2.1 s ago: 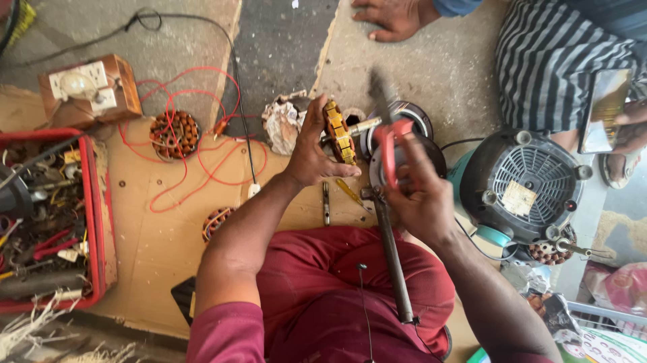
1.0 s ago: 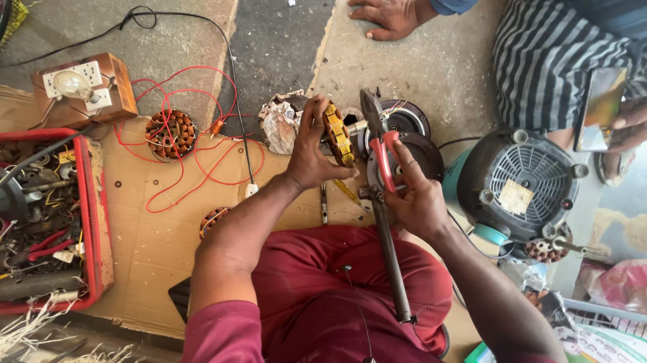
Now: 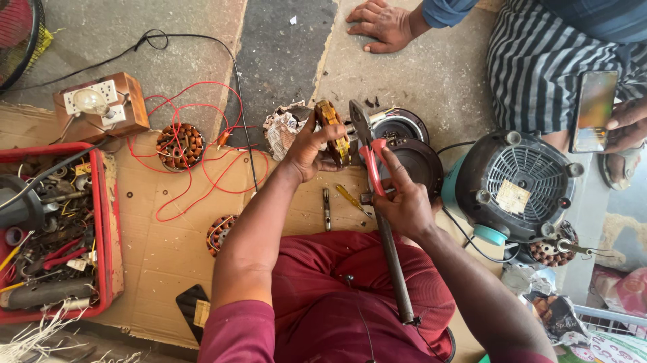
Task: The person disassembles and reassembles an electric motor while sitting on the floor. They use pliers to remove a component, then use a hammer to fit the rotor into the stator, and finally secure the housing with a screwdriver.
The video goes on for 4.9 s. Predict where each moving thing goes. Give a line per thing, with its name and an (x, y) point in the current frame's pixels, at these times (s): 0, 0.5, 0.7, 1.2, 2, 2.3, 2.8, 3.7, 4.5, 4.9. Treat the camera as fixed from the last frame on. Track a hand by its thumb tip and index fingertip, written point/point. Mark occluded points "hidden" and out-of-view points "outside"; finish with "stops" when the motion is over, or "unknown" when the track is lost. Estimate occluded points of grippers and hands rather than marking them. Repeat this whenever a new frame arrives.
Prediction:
red-handled pliers: (369, 147) (362, 146) (369, 138) (370, 142) (383, 134) (367, 153) (387, 151) (359, 154) (368, 150) (369, 151)
left hand: (340, 129)/(334, 111) (339, 136)/(333, 112) (339, 135)/(333, 112) (339, 141)/(330, 106) (356, 170)/(318, 98) (355, 169)/(321, 97) (332, 133)/(317, 107) (327, 120)/(337, 131) (340, 151)/(332, 124) (336, 139)/(327, 117)
right hand: (379, 200)/(388, 146) (369, 197)/(375, 146) (379, 191)/(390, 140) (375, 197)/(390, 147) (389, 193)/(405, 139) (374, 199)/(380, 150) (384, 207)/(405, 155) (371, 202)/(378, 151) (379, 204)/(389, 149) (371, 190)/(381, 148)

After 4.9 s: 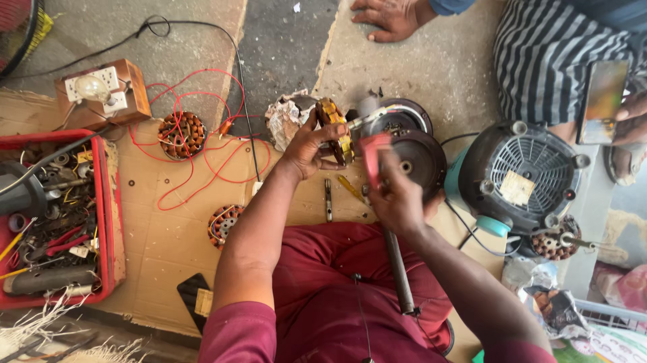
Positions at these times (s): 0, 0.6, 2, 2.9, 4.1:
yellow-rimmed copper stator with shaft: (335, 132) (332, 132) (329, 127) (328, 129) (331, 148)
left hand: (339, 131)/(331, 110) (337, 123)/(322, 105) (333, 122)/(334, 112) (330, 116)/(334, 114) (329, 138)/(337, 137)
right hand: (374, 183)/(384, 140) (376, 198)/(391, 147) (369, 191)/(379, 142) (380, 187)/(391, 133) (383, 201)/(398, 146)

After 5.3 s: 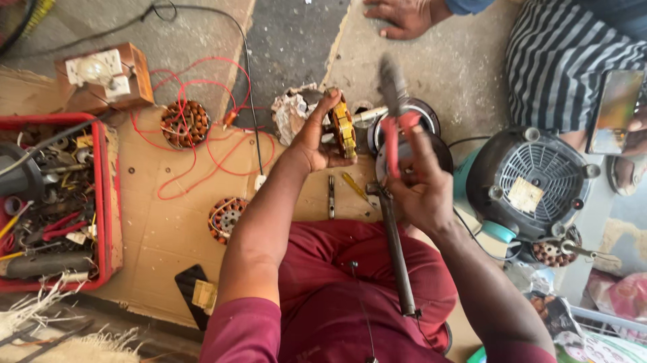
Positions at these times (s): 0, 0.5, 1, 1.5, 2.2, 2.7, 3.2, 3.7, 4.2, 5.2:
red-handled pliers: (397, 119) (385, 129) (388, 133) (379, 148) (421, 114) (394, 122) (381, 136) (375, 136) (388, 140) (385, 139)
left hand: (332, 94)/(346, 117) (336, 105)/(346, 115) (338, 107)/(343, 113) (347, 105)/(350, 106) (332, 94)/(348, 116) (338, 103)/(348, 113) (338, 105)/(350, 114) (338, 106)/(348, 118) (337, 100)/(350, 114) (350, 129)/(346, 118)
right hand: (391, 181)/(418, 130) (391, 190)/(407, 138) (387, 187)/(406, 133) (384, 196)/(397, 144) (392, 172)/(438, 132) (391, 181)/(415, 129) (377, 190)/(402, 135) (373, 190)/(393, 140) (385, 180)/(403, 139) (387, 194)/(406, 141)

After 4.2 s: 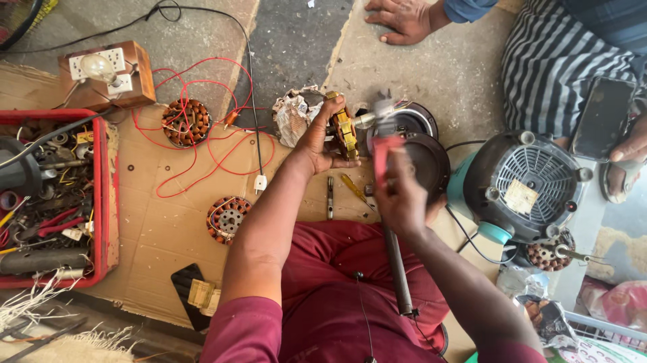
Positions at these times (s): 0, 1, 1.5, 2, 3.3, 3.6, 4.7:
yellow-rimmed copper stator with shaft: (344, 129) (339, 130) (343, 131) (331, 136) (433, 278) (430, 291) (468, 246)
red-handled pliers: (385, 141) (382, 141) (401, 127) (436, 211) hidden hidden hidden
dark round motor cover with center bearing: (416, 168) (416, 168) (416, 168) (416, 168) (395, 173) (384, 178) (386, 192)
left hand: (336, 101)/(348, 117) (348, 130)/(344, 120) (364, 166)/(340, 112) (345, 157)/(330, 124) (360, 172)/(348, 168) (369, 176)/(361, 169) (364, 213)/(373, 193)
right hand: (382, 181)/(400, 140) (384, 194)/(403, 143) (394, 186)/(424, 137) (445, 269)/(460, 243) (478, 289)/(425, 248) (469, 290)/(420, 252) (453, 276)/(484, 209)

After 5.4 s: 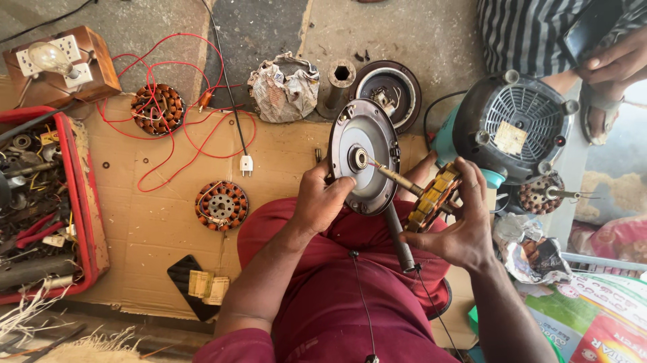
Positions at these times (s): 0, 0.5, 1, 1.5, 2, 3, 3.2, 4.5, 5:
yellow-rimmed copper stator with shaft: (435, 199) (430, 200) (431, 192) (405, 103) outside (340, 78) (335, 67) (335, 67) (339, 59)
dark round motor cover with center bearing: (363, 157) (362, 159) (379, 170) (370, 105) (351, 11) (334, 84) (332, 74) (332, 74) (335, 68)
short metal tube punch: (318, 157) (318, 157) (318, 157) (318, 157) (318, 157) (318, 157) (318, 157) (252, 44) (266, 83)
left hand: (352, 179)/(357, 165) (349, 182)/(356, 154) (357, 193)/(372, 160) (369, 123)/(377, 117) outside/(314, 2) (303, 93)/(309, 90) (246, 106)/(247, 104) (268, 52)/(260, 55) (291, 91)/(283, 92)
right hand: (404, 239)/(460, 158) (402, 244)/(452, 159) (404, 237)/(447, 147) (386, 164)/(417, 41) outside (359, 79)/(347, 75) (362, 144)/(366, 140) (384, 153)/(386, 152) (370, 100)/(366, 86)

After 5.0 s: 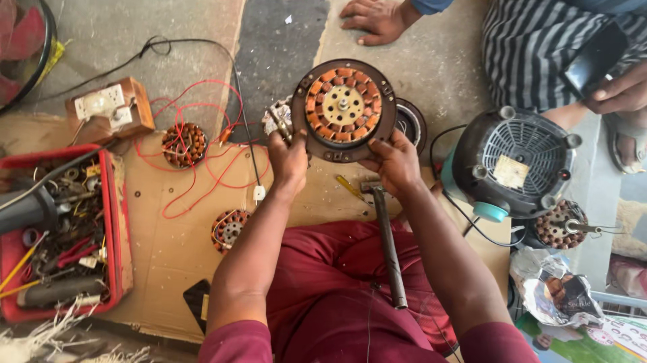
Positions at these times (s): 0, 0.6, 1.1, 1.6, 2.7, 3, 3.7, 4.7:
short metal tube punch: (280, 125) (308, 67) (345, 60) (349, 61) (358, 79) (363, 81) (356, 85) (361, 87)
hammer with dark metal handle: (386, 240) (389, 241) (389, 241) (403, 238) (402, 135) (402, 76) hidden (481, 58)
left hand: (303, 131)/(296, 132) (330, 81)/(322, 72) (358, 78)/(352, 64) (359, 76)/(357, 63) (367, 88)/(366, 70) (366, 90)/(367, 77) (364, 92)/(362, 76) (362, 96)/(368, 78)
right hand: (373, 140)/(370, 127) (379, 196)/(379, 207) (378, 198)/(376, 205) (388, 199)/(386, 201) (468, 63)/(482, 45) (449, 87)/(456, 60) (426, 105)/(431, 68) (464, 84)/(468, 52)

